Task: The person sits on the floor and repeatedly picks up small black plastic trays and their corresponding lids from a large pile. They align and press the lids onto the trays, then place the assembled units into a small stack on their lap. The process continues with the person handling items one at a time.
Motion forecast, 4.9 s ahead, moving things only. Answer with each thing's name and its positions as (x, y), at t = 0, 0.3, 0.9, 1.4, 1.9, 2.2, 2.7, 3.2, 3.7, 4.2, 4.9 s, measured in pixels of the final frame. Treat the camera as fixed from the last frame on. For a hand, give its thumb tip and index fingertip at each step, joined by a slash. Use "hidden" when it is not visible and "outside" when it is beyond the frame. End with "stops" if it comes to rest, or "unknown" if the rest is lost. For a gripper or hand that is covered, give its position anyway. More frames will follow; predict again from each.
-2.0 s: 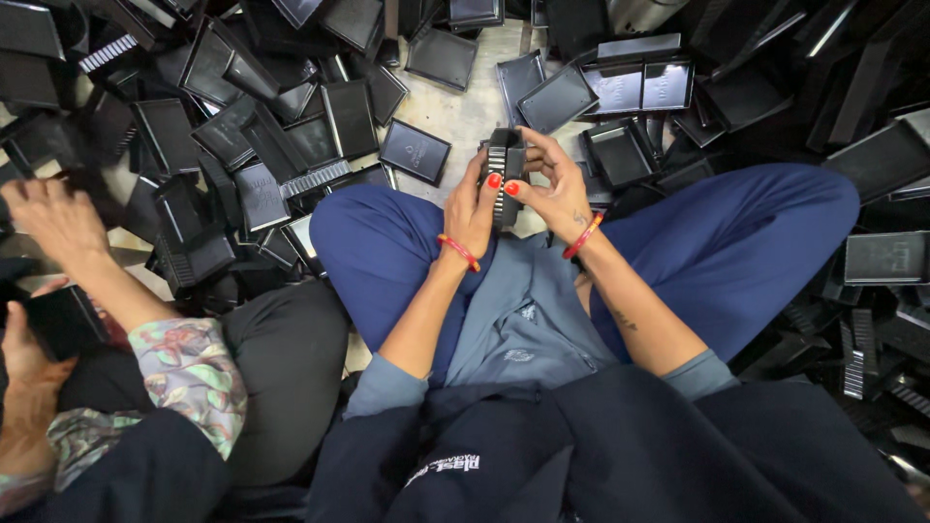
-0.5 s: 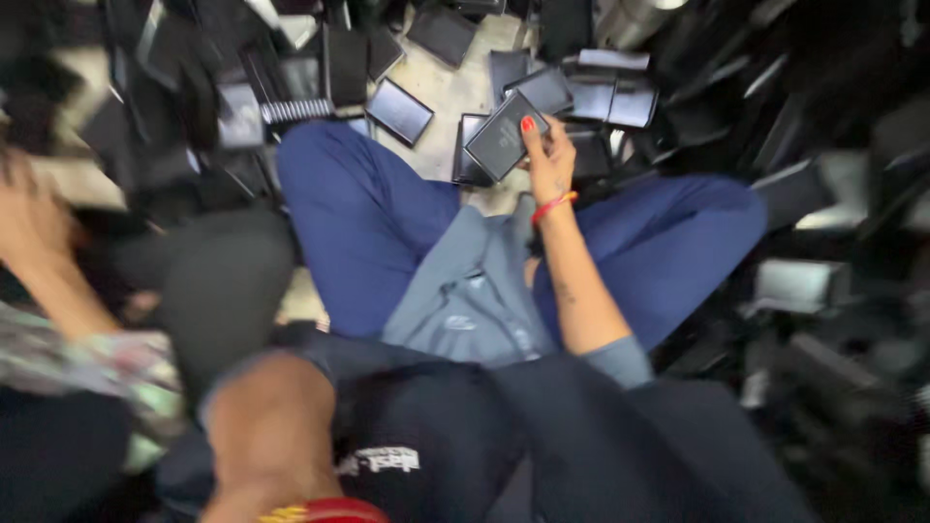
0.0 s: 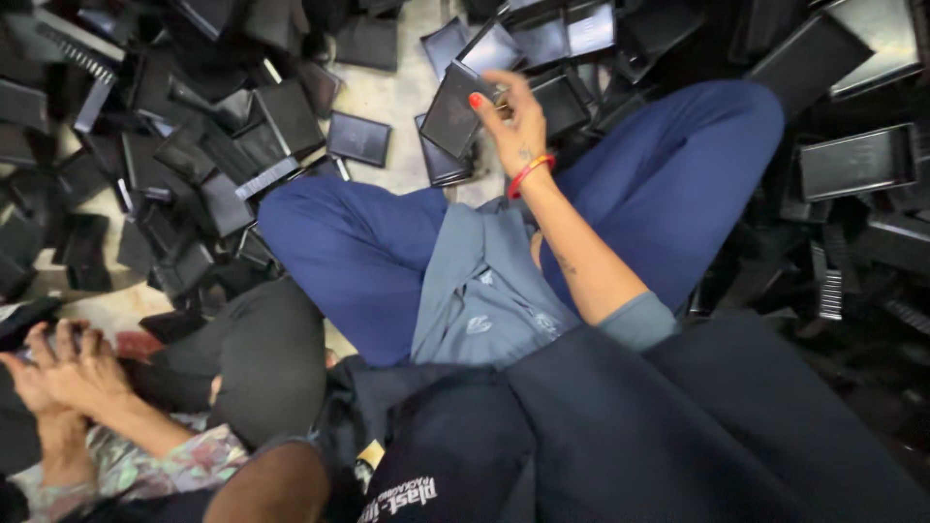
black plastic tray with lid: (456, 110) (443, 144) (446, 146) (427, 146) stops
black plastic lid: (490, 51) (490, 51) (490, 51) (490, 51) (475, 65) (508, 64) (505, 68) (472, 101) (402, 142) (409, 134) (408, 133)
ribbed black plastic tray: hidden hidden hidden hidden hidden hidden outside (294, 79) (353, 147) (381, 148) (390, 143)
right hand: (471, 102)/(483, 83) (452, 127)/(464, 111) (478, 119)/(479, 99) (497, 96)/(484, 67) (503, 91)/(452, 50) (527, 66)/(546, 38) (527, 91)/(527, 19) (491, 136)/(500, 41) (427, 157)/(424, 75) (446, 137)/(445, 62) (455, 148)/(465, 69)

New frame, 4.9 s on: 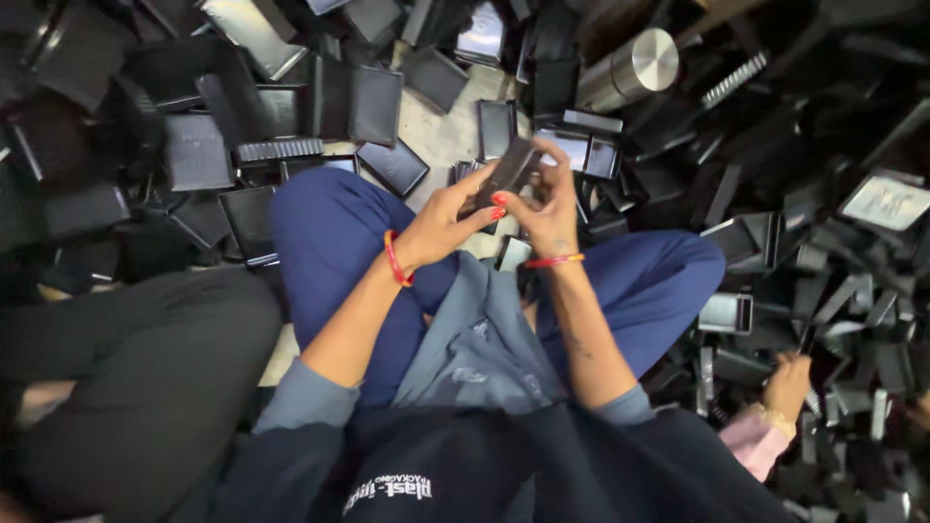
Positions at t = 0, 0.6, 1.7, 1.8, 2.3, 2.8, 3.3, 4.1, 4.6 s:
black plastic lid: (503, 177) (505, 198) (484, 189) (484, 189) (484, 189) (484, 189) (484, 189) hidden hidden
ribbed black plastic tray: (496, 180) (503, 201) (479, 197) (479, 197) (479, 197) (479, 197) hidden hidden hidden
black plastic lid: (496, 128) (496, 128) (486, 118) (496, 110) (616, 160) (606, 195) (556, 222) (524, 207) (486, 174)
ribbed black plastic tray: (279, 148) (279, 148) (279, 148) (279, 148) (277, 148) (410, 150) (466, 209) (499, 205) (468, 175)
left hand: (496, 208)/(498, 157) (493, 230)/(481, 193) (478, 200)/(431, 161) (478, 195)/(431, 147) (270, 161)/(262, 134) (411, 187)/(380, 171) (456, 215)/(446, 186) (475, 234)/(459, 191) (446, 184)/(428, 163)
right hand: (494, 201)/(528, 145) (525, 190)/(521, 179) (476, 144)/(513, 89) (487, 142)/(518, 84) (611, 163)/(599, 144) (584, 184)/(541, 145) (530, 198)/(498, 163) (506, 194)/(510, 156) (472, 175)/(480, 145)

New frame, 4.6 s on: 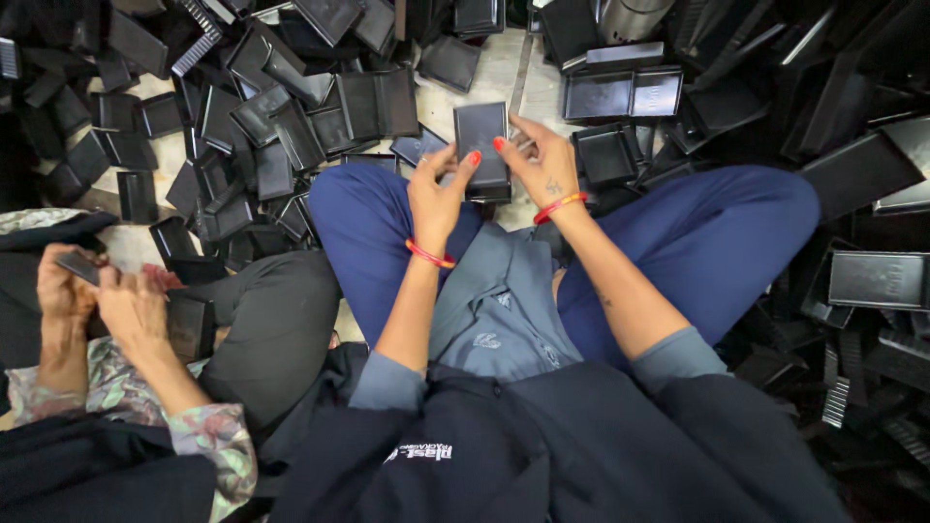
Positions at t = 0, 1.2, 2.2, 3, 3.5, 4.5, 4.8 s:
black plastic lid: (482, 142) (478, 168) (478, 168) (478, 168) (478, 168) hidden hidden
ribbed black plastic tray: (482, 147) (487, 171) (487, 171) (487, 171) (487, 171) hidden hidden
black plastic lid: (448, 62) (448, 62) (422, 97) (435, 106) (434, 80) (477, 150) (477, 150)
ribbed black plastic tray: hidden hidden (403, 117) (428, 115) (429, 86) (478, 153) (478, 153)
black plastic lid: hidden outside outside outside outside outside (553, 13)
left hand: (474, 160)/(460, 143) (456, 113)/(388, 46) (372, 94)/(421, 71) (402, 88)/(439, 74) (429, 104)/(435, 67) (390, 141)/(400, 121) (391, 138)/(405, 120)
right hand: (497, 146)/(508, 113) (461, 84)/(462, 17) (444, 144)/(451, 110) (442, 125)/(436, 53) (440, 111)/(443, 40) (555, 76)/(559, 51) (549, 49)/outside

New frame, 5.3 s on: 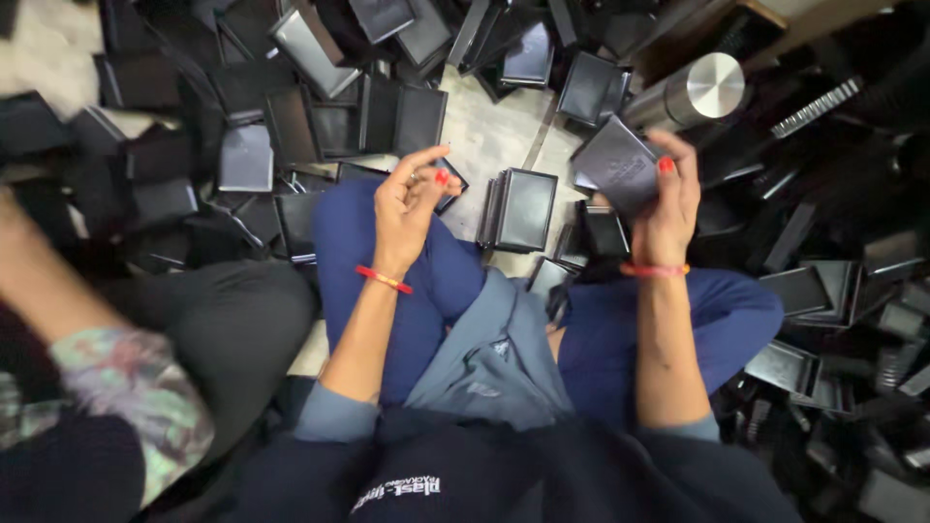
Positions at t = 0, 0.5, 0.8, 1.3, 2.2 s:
black plastic lid: (618, 164) (523, 267) (631, 237) (619, 207) (579, 226)
ribbed black plastic tray: hidden hidden hidden (450, 22) (241, 50)
left hand: (442, 178)/(446, 155) (504, 263)/(499, 257) (508, 137)/(504, 140) (465, 72)/(453, 59) (219, 46)/(188, 10)
right hand: (653, 159)/(649, 140) (516, 292)/(521, 233) (595, 254)/(617, 195) (597, 223)/(613, 186) (564, 227)/(579, 171)

